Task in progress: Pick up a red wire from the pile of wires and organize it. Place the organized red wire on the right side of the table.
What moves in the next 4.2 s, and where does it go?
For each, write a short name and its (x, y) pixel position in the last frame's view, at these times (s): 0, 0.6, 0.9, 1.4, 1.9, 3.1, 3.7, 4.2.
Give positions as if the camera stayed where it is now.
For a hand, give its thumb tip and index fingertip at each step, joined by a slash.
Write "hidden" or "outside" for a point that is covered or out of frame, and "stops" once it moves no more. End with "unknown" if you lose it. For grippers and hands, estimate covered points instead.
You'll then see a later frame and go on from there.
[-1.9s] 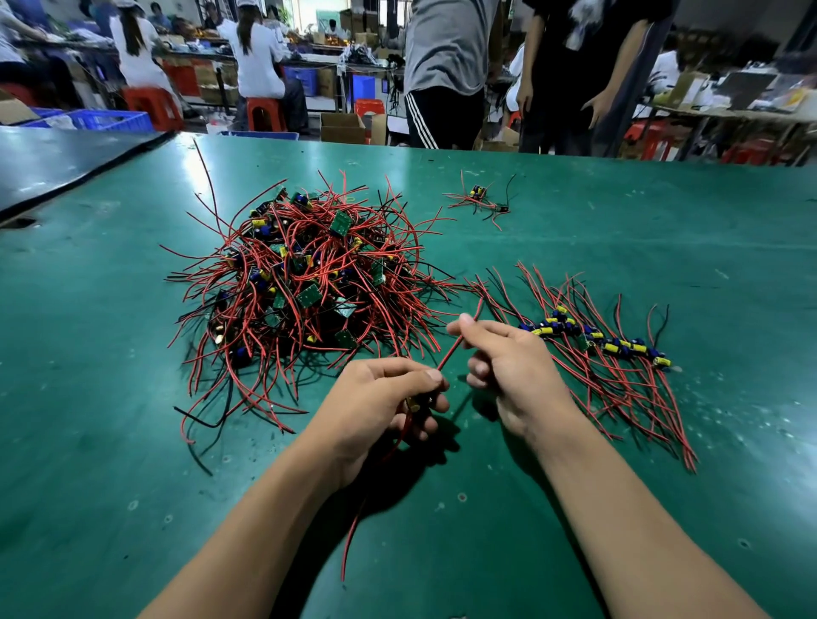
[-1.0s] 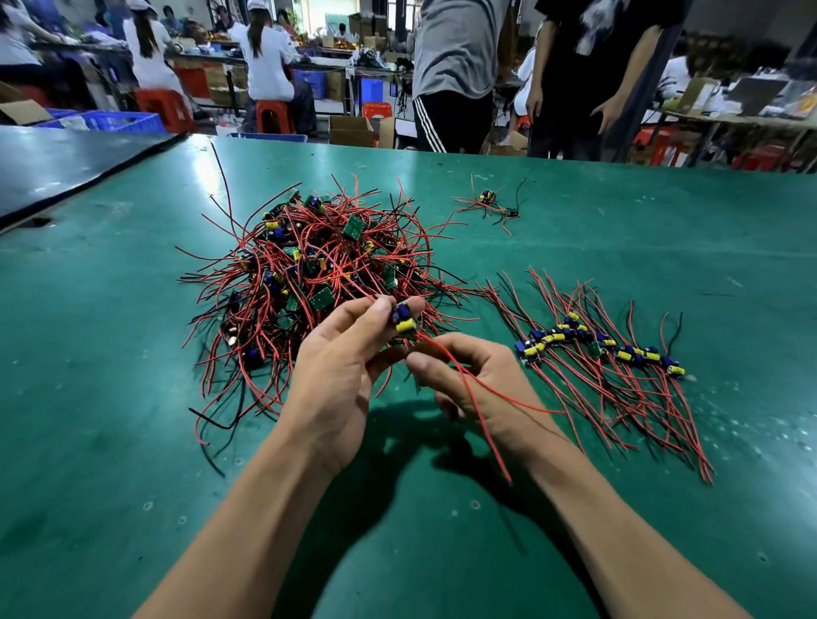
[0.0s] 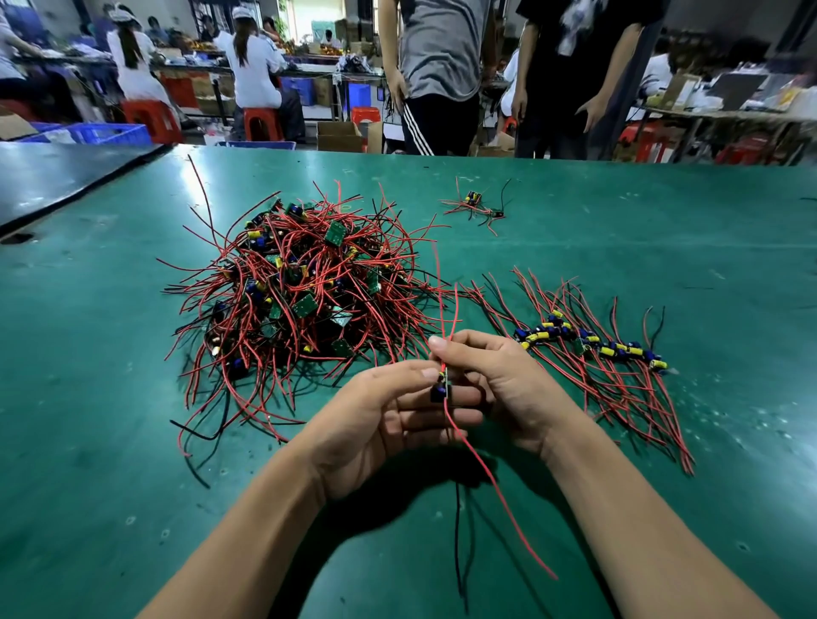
small circuit board with red wires: (440, 387) (413, 406) (422, 414) (419, 411) (432, 422) (509, 344) stops
small circuit board with red wires: hidden hidden hidden hidden hidden hidden (384, 318) (401, 355)
left hand: (440, 376)/(467, 377) (420, 374)/(421, 391) (434, 388)/(430, 398) (425, 375)/(424, 400) (442, 397)/(440, 410) (379, 342)/(365, 329) (469, 401)/(463, 415) (474, 412)/(473, 430)
right hand: (426, 345)/(444, 356) (412, 358)/(414, 369) (448, 327)/(460, 342) (416, 354)/(412, 372) (486, 308)/(475, 332) (428, 365)/(434, 354) (445, 364)/(455, 348) (413, 349)/(399, 341)

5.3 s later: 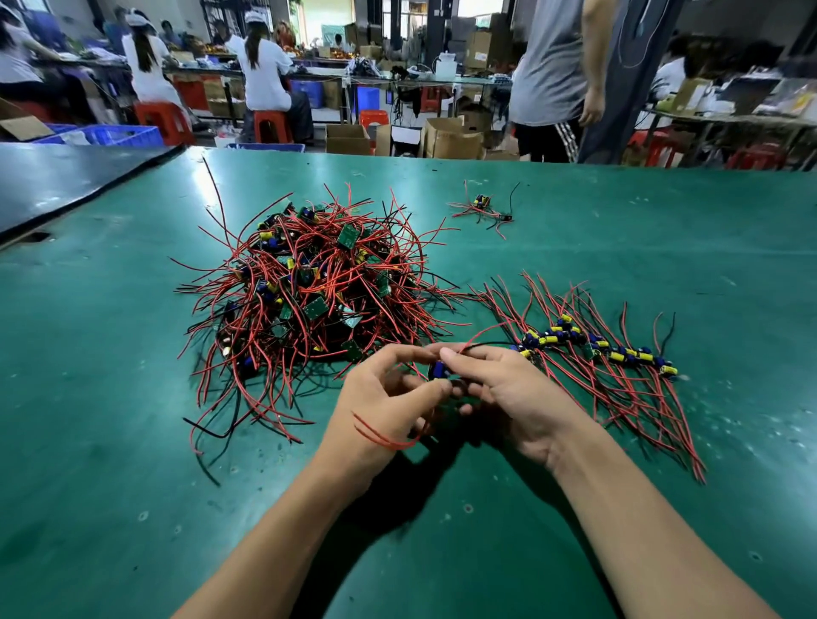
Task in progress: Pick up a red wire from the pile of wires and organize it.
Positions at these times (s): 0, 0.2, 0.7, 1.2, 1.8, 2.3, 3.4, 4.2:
small circuit board with red wires: (439, 374) (442, 383) (433, 404) (429, 409) (436, 402) (430, 433) (426, 436) (419, 332)
left hand: (445, 387)/(440, 363) (441, 391)/(445, 375) (432, 380)/(453, 386) (435, 392)/(444, 404) (433, 381)/(443, 396) (446, 400)/(448, 420) (451, 400)/(455, 420) (407, 330)/(409, 325)
right hand: (436, 356)/(422, 358) (439, 354)/(416, 366) (430, 345)/(406, 372) (429, 366)/(425, 377) (428, 365)/(419, 380) (481, 327)/(475, 328) (513, 307)/(496, 326) (433, 323)/(435, 349)

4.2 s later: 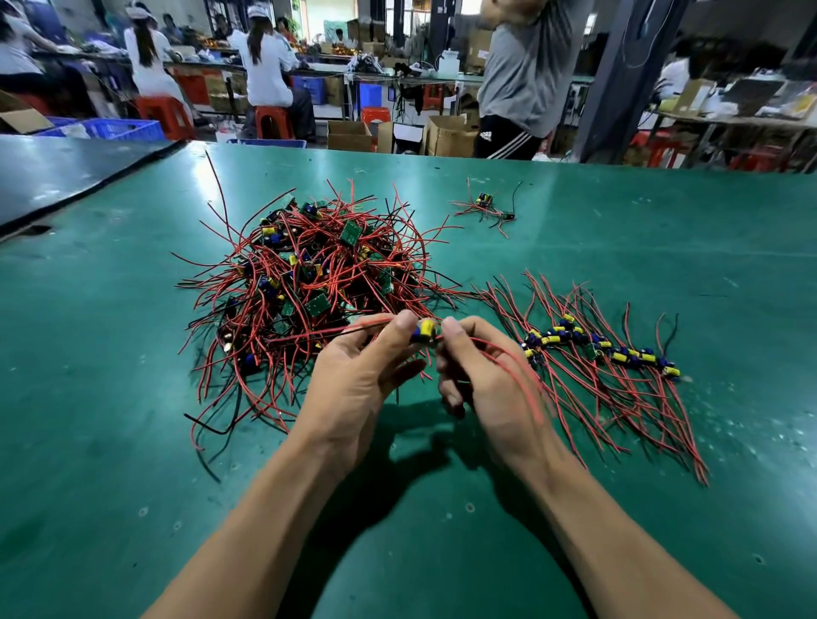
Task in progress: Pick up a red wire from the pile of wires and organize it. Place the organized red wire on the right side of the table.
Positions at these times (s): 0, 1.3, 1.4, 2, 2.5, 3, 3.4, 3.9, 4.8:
small circuit board with red wires: (425, 331) (431, 399) (431, 405) (445, 425) (434, 415) (441, 431) (436, 386) (497, 337) (532, 346)
left hand: (414, 328)/(414, 323) (432, 376)/(449, 377) (434, 379)/(448, 385) (459, 399)/(466, 414) (455, 381)/(455, 400) (473, 405)/(468, 426) (437, 350)/(455, 371) (423, 337)/(440, 342) (391, 321)/(386, 309)
right hand: (439, 321)/(441, 348) (428, 362)/(425, 369) (430, 359)/(431, 375) (492, 315)/(492, 342) (461, 326)/(453, 351) (502, 302)/(516, 341) (506, 293)/(471, 333) (477, 339)/(484, 329) (467, 356)/(485, 331)

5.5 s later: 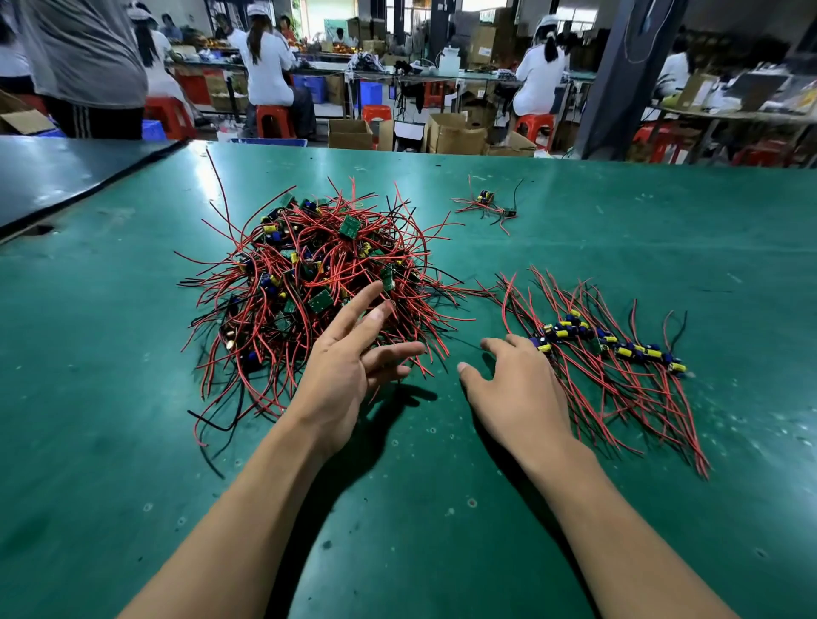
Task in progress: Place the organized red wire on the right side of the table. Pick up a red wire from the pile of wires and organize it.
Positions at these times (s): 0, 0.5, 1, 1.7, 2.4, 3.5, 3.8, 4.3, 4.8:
small circuit board with red wires: (349, 227) (371, 245) (425, 329) (462, 337) (442, 370) (439, 421) (439, 417) (433, 415) (443, 430)
left hand: (382, 308)/(386, 281) (420, 332)/(439, 345) (500, 432)/(489, 466) (439, 343)/(453, 365) (449, 372)/(456, 368) (452, 398)/(458, 418) (455, 384)/(458, 409) (452, 389)/(458, 415) (464, 400)/(468, 427)
right hand: (465, 358)/(488, 334) (451, 360)/(461, 346) (419, 358)/(431, 298) (460, 317)/(450, 350) (445, 339)/(447, 359) (462, 345)/(448, 355) (465, 332)/(445, 349) (452, 351)/(447, 356) (488, 326)/(497, 340)

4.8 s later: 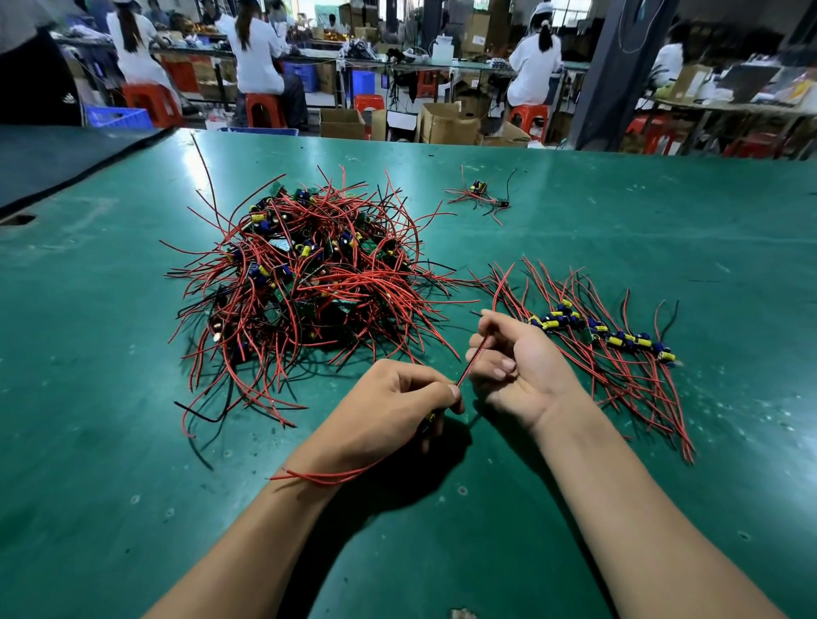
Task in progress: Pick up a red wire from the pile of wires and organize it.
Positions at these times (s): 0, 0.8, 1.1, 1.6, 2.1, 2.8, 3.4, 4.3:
small circuit board with red wires: (431, 419) (414, 407) (417, 411) (425, 382) (411, 329) (437, 365) (427, 390) (423, 400)
left hand: (452, 389)/(456, 415) (445, 374)/(444, 404) (450, 380)/(446, 411) (428, 353)/(448, 361) (401, 313)/(413, 305) (435, 336)/(456, 353) (428, 366)/(442, 373) (431, 362)/(448, 368)
right hand: (477, 315)/(486, 328) (447, 321)/(454, 332) (476, 300)/(479, 324) (483, 303)/(471, 328) (403, 353)/(418, 360) (423, 334)/(430, 348) (416, 348)/(406, 360) (417, 340)/(412, 365)

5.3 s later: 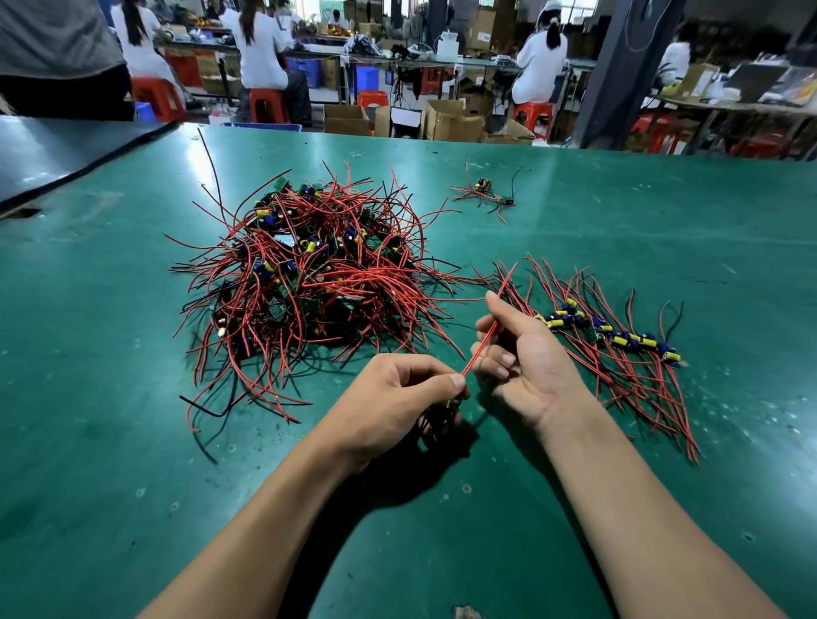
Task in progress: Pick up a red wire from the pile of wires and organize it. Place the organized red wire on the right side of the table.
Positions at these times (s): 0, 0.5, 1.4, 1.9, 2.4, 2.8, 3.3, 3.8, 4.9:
small circuit board with red wires: (439, 415) (433, 408) (444, 360) (499, 345) (501, 340) (504, 334) (507, 327) hidden hidden
small circuit board with red wires: hidden hidden hidden hidden hidden hidden (371, 353) (393, 336) (444, 345)
left hand: (460, 379)/(466, 398) (454, 376)/(458, 393) (411, 312)/(452, 344) (417, 321)/(430, 330) (379, 296)/(365, 261) (387, 304)/(408, 308) (486, 380)/(501, 411) (456, 371)/(454, 380) (435, 349)/(440, 345)
right hand: (486, 290)/(483, 325) (469, 305)/(464, 325) (427, 327)/(447, 349) (502, 320)/(515, 310) (455, 348)/(464, 332) (455, 349)/(462, 339) (423, 359)/(419, 336) (460, 308)/(463, 322) (470, 322)/(482, 360)

